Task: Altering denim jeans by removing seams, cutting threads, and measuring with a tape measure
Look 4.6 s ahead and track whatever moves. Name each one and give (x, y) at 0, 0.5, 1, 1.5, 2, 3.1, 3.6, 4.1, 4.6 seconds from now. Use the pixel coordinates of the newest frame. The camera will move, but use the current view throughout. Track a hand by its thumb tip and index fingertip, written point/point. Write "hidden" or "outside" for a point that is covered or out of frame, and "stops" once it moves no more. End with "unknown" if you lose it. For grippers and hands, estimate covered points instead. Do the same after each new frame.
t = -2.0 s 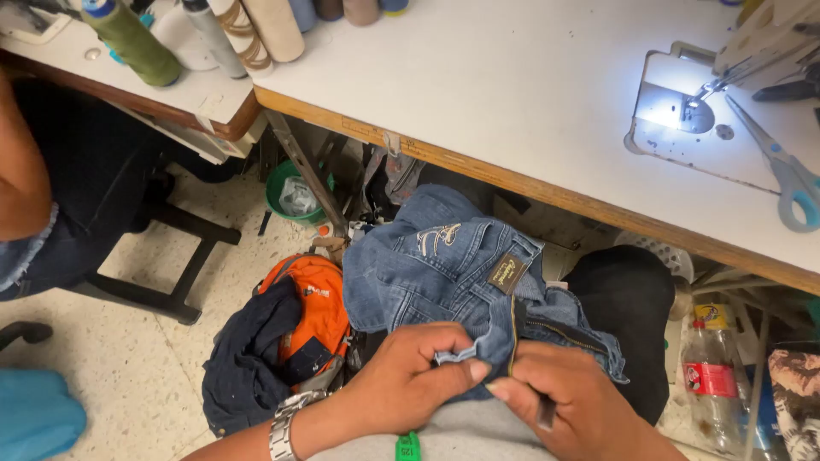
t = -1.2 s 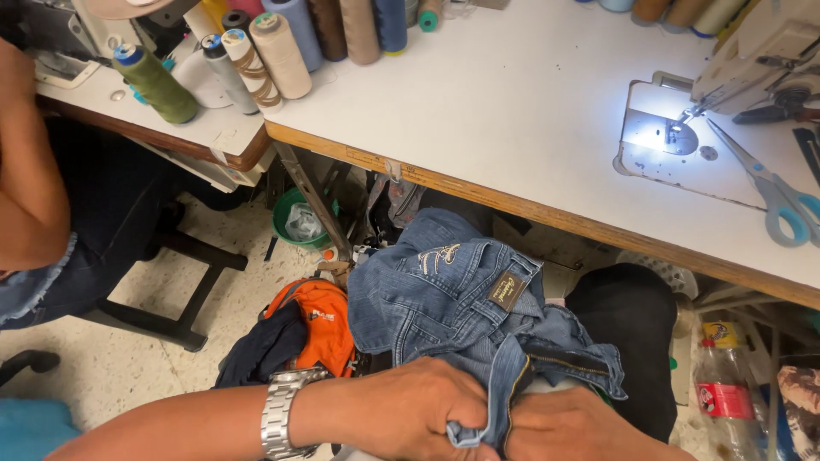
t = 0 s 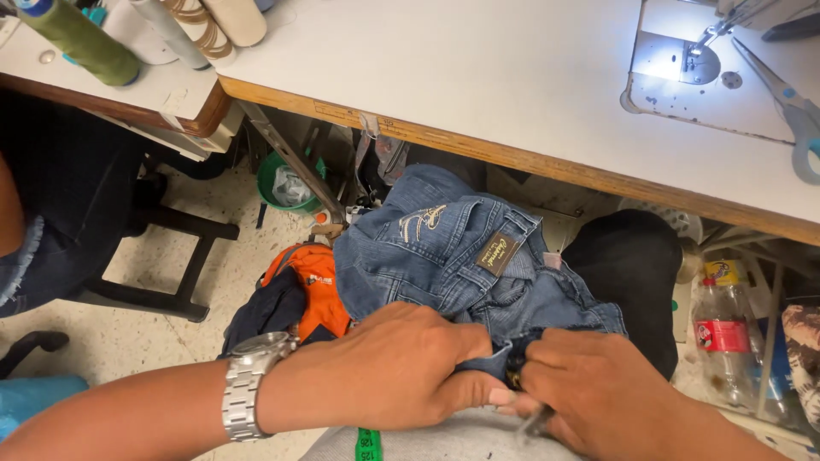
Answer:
blue denim jeans: (464, 275) (470, 292) (468, 272) (431, 230) (451, 247) (448, 245) (451, 244) (443, 240) (439, 239)
thin metal cutting blade: (533, 424) (575, 448) (552, 396) (511, 267) (595, 302) (500, 294) (498, 285) (539, 268) (551, 241)
left hand: (510, 398)/(463, 370) (452, 380)/(433, 369) (509, 353)/(459, 363) (471, 263)/(457, 295) (477, 287)/(484, 281) (479, 296)/(486, 300) (486, 303)/(491, 306) (482, 302)/(486, 299) (460, 271)/(471, 284)
right hand: (511, 403)/(547, 401) (532, 423)/(567, 424) (536, 380)/(539, 371) (492, 280)/(497, 267) (587, 329)/(579, 289) (525, 330)/(514, 296) (521, 322)/(509, 289) (508, 290)/(500, 237) (506, 251)/(506, 256)

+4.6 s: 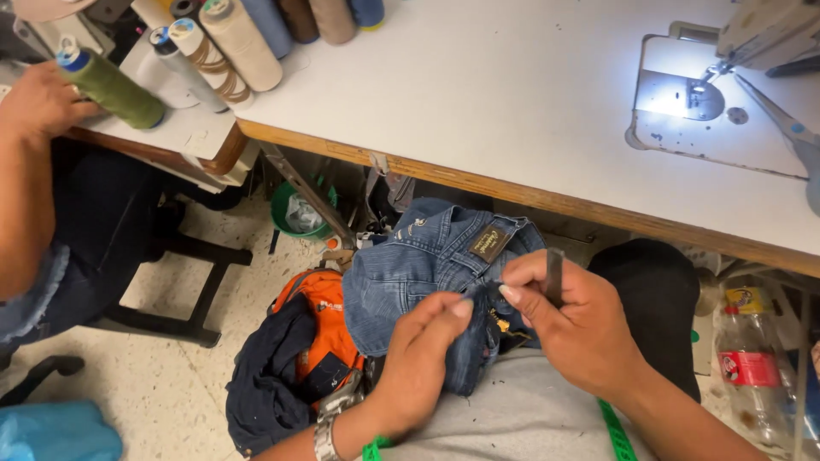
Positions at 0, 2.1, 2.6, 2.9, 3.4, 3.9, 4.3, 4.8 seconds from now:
blue denim jeans: (442, 275) (414, 285) (410, 283) (408, 282) (403, 280) (442, 279) stops
thin metal cutting blade: (553, 279) hidden hidden hidden hidden (539, 307) (524, 302) (547, 326)
left hand: (463, 307)/(475, 320) (506, 318)/(501, 315) unknown

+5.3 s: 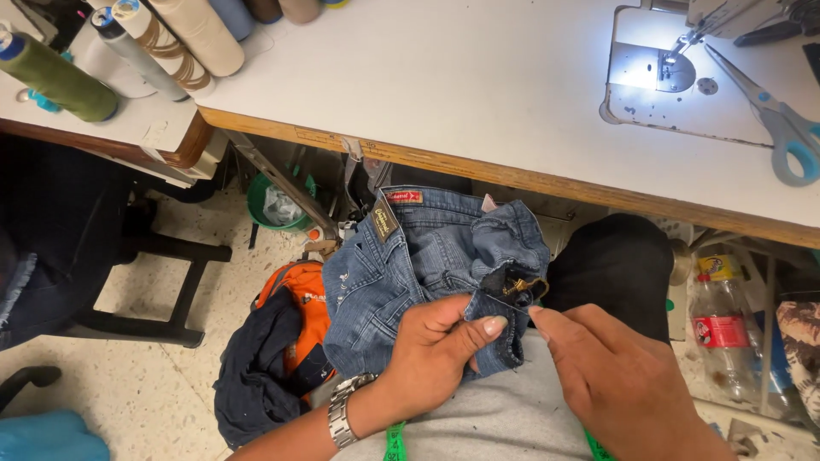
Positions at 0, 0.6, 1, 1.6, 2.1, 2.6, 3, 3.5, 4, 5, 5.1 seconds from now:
thin metal cutting blade: (515, 306) (533, 304) (545, 303) (549, 315) (557, 305) (524, 319) (517, 320) (516, 332) (590, 356) (544, 335) (543, 319)
left hand: (499, 322)/(482, 346) (491, 323)/(481, 344) (479, 326)/(476, 343) (499, 334)/(488, 346) (511, 326)/(495, 343) (512, 331)/(503, 344) (507, 335)/(495, 354) (505, 348)/(486, 367) (507, 337)/(495, 357) (495, 340)/(494, 351) (496, 369)/(494, 383)
right hand: (558, 335)/(537, 310) (600, 373)/(566, 350) (497, 309)/(494, 304) (510, 317)/(484, 300) (586, 344)/(561, 298) (578, 355)/(548, 318) (556, 353)/(539, 324) (566, 368)/(538, 338) (577, 382)/(581, 350) (516, 334)/(499, 322) (513, 351)/(501, 334)

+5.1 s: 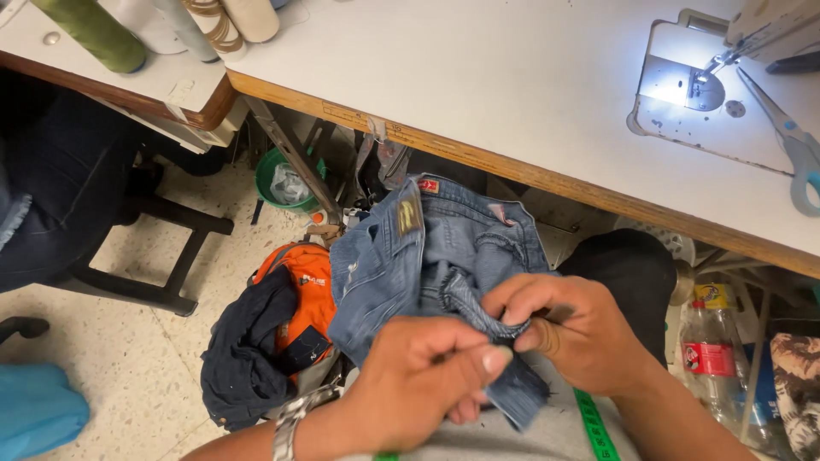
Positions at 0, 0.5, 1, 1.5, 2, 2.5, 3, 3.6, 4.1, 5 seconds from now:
blue denim jeans: (438, 271) (432, 254) (425, 255) stops
thin metal cutting blade: (553, 314) (594, 276) (523, 291) (508, 296) (514, 311) (511, 310) (505, 312) (503, 320) (509, 325) (547, 301)
left hand: (500, 358)/(495, 373) (506, 292)/(512, 311) (505, 294)/(510, 316) (502, 306)/(504, 326) (495, 313)/(493, 339) (496, 319)/(485, 327) (496, 331)/(489, 335) (499, 341)/(486, 351) (489, 345)/(481, 343) (496, 318)/(471, 330)
right hand: (520, 341)/(508, 325) (591, 295)/(577, 261) (551, 311)/(536, 282) (547, 317)/(525, 289) (558, 341)/(535, 311) (548, 337)/(532, 307) (533, 336)/(521, 311) (536, 349)/(515, 324) (538, 351)/(522, 321) (504, 309)/(507, 288)

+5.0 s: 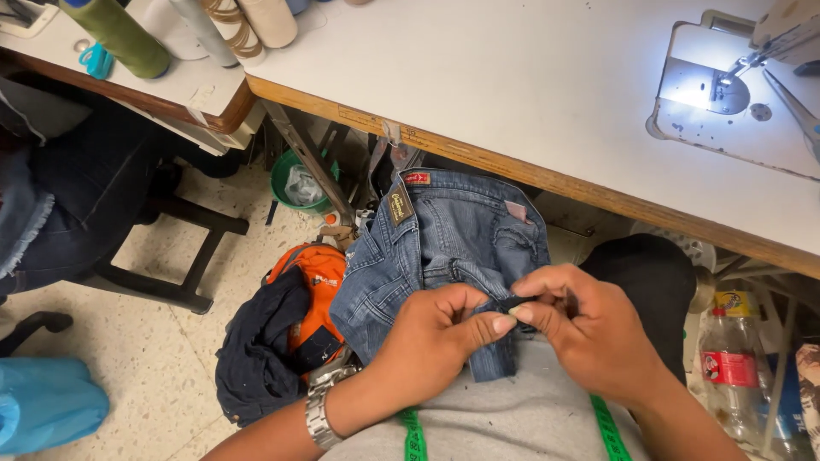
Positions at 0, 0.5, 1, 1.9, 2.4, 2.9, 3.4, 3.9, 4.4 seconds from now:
thin metal cutting blade: (561, 305) (542, 301) (523, 296) (514, 303) (514, 318) (580, 320) (543, 294) (568, 315) (522, 311)
left hand: (509, 321)/(484, 333) (507, 305)/(505, 313) (504, 294)/(507, 304) (500, 308)/(499, 322) (504, 333)/(487, 352) (507, 323)/(489, 335) (479, 321)/(476, 325) (503, 319)/(490, 340) (501, 310)/(495, 336)
right hand: (518, 312)/(520, 292) (576, 336)/(568, 286) (543, 322)/(542, 295) (536, 331)/(531, 303) (548, 339)/(529, 315) (530, 324)/(536, 276) (509, 302)/(518, 321) (549, 324)/(538, 269) (540, 342)/(539, 310)

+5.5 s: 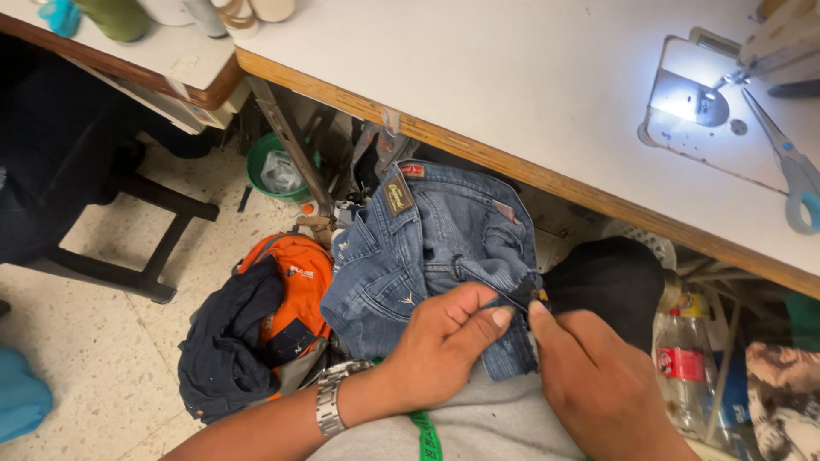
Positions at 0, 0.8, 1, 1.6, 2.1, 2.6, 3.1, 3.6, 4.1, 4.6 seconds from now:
blue denim jeans: (433, 259) (452, 257) (449, 255) (462, 258) (459, 260) (460, 259) (459, 251) (471, 252) (484, 260) (541, 299)
thin metal cutting blade: (518, 305) (583, 320) (554, 323) (550, 359) (778, 338) hidden hidden hidden hidden hidden
black zipper strip with brass teeth: hidden (540, 308) (521, 313) (523, 437) (640, 328) (636, 314) outside (734, 337) hidden hidden
left hand: (504, 312)/(496, 332) (499, 333)/(486, 344) (483, 327)/(478, 334) (474, 301)/(465, 287) (416, 283)/(431, 264) (407, 270)/(411, 239) (432, 296)/(442, 260) (446, 294)/(444, 263) (478, 265)/(483, 251) (538, 263)/(544, 237)
right hand: (542, 332)/(536, 306) (551, 324)/(560, 302) (515, 331)/(521, 307) (575, 449)/(534, 450) (691, 309)/(710, 305) (668, 329)/(676, 323) outside (713, 333)/(736, 331) (571, 312)/(595, 275) (686, 296)/(669, 276)

